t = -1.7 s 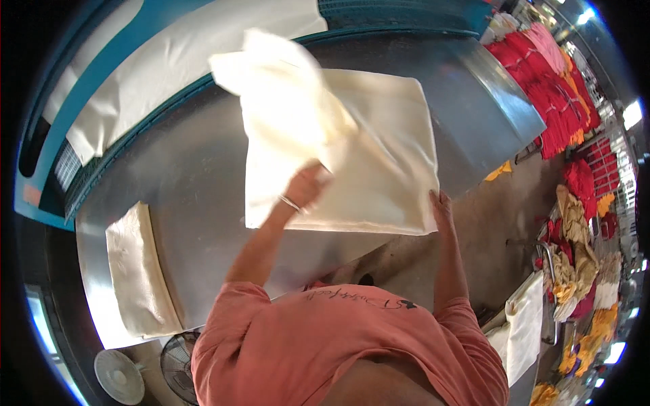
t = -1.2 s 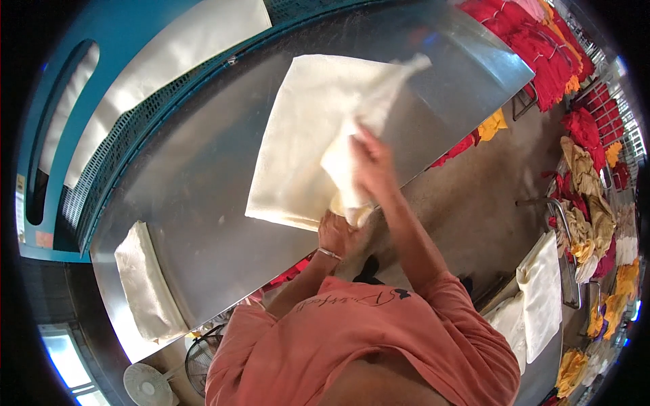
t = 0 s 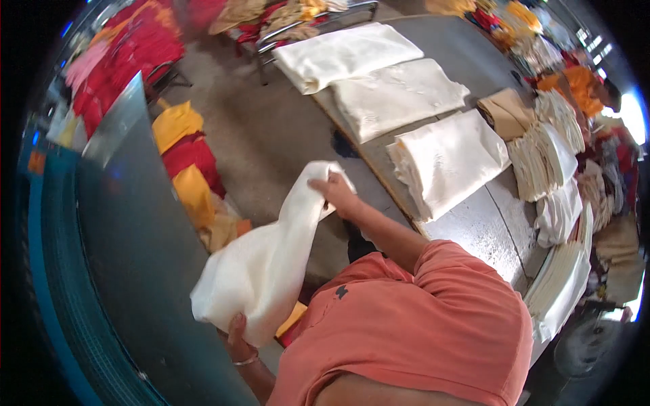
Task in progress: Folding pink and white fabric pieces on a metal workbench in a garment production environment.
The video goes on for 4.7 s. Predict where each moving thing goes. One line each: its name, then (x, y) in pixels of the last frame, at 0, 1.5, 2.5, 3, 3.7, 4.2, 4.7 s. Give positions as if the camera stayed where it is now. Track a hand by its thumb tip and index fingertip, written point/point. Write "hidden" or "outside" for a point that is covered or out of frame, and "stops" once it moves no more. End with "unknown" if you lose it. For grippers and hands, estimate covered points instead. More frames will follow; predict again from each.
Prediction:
cream satin cloth: (266, 262) (389, 93) (389, 93) hidden hidden hidden hidden
left hand: (240, 320)/(228, 304) (369, 110)/(374, 93) unknown
right hand: (310, 183)/(308, 187) (386, 115)/(385, 109) (217, 243)/(210, 241) (183, 274)/(183, 274) (203, 342)/(202, 341) (194, 336)/(193, 335) (215, 320)/(217, 319)

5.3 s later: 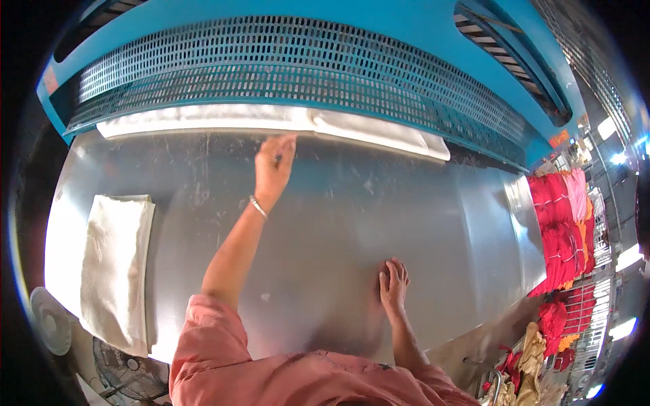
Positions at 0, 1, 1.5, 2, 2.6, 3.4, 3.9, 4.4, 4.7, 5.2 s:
cream satin cloth: (284, 119) (307, 211) (346, 247) (348, 232) (362, 240) (301, 253) (291, 263) (100, 249) (125, 265) (115, 260)
left hand: (292, 147)/(293, 139) (282, 301)/(292, 297) (354, 326)/(360, 316) (301, 222)/(296, 216) (306, 257)/(306, 253) (283, 324)/(279, 324) (253, 324)/(245, 311) (95, 335)/(93, 330) (125, 327)/(120, 324) (110, 322)/(105, 317)
right hand: (383, 275)/(388, 264) (417, 259)/(413, 254) (493, 286)/(490, 280) (362, 290)/(362, 274) (436, 297)/(437, 294) (379, 265)/(373, 257) (342, 237)/(341, 230) (113, 214)/(121, 215) (148, 269)/(156, 272) (137, 274)/(144, 268)

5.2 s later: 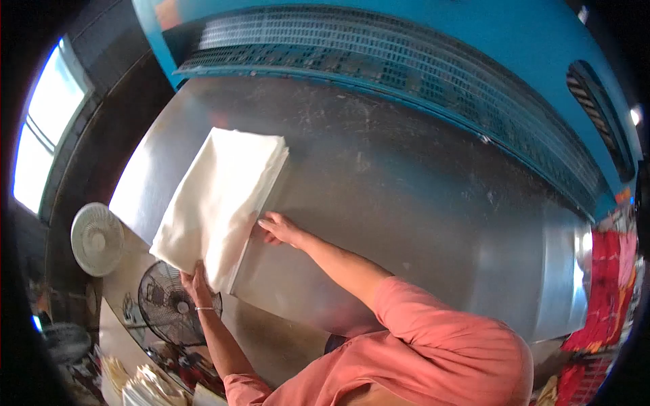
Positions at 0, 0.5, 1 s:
left hand: (196, 264)/(189, 258) (302, 267)/(285, 255) (454, 220)/(456, 212)
right hand: (260, 222)/(263, 219) (481, 248)/(476, 247) (496, 276)/(490, 272)

